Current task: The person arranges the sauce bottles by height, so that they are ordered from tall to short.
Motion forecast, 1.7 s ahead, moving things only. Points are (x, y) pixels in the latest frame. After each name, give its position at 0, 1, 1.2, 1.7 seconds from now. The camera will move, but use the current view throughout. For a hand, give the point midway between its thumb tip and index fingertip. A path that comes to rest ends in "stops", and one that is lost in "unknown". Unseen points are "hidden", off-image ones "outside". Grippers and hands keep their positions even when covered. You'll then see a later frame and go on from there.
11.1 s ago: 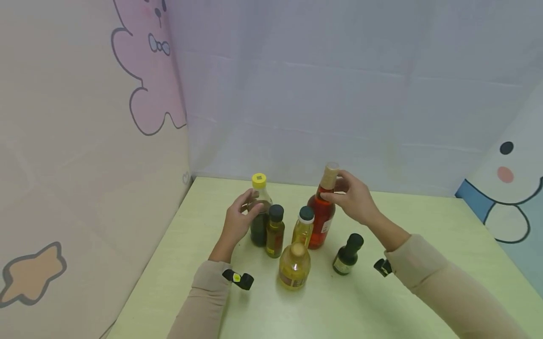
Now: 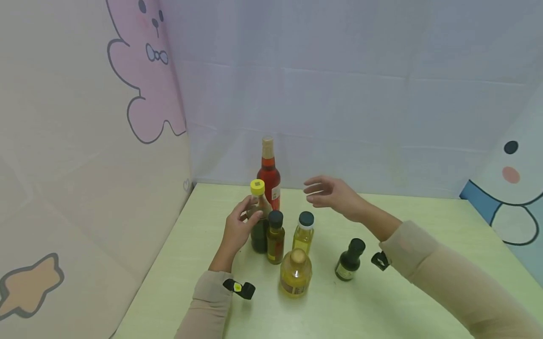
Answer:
right hand: (305, 192) (307, 210) (307, 213) (305, 219)

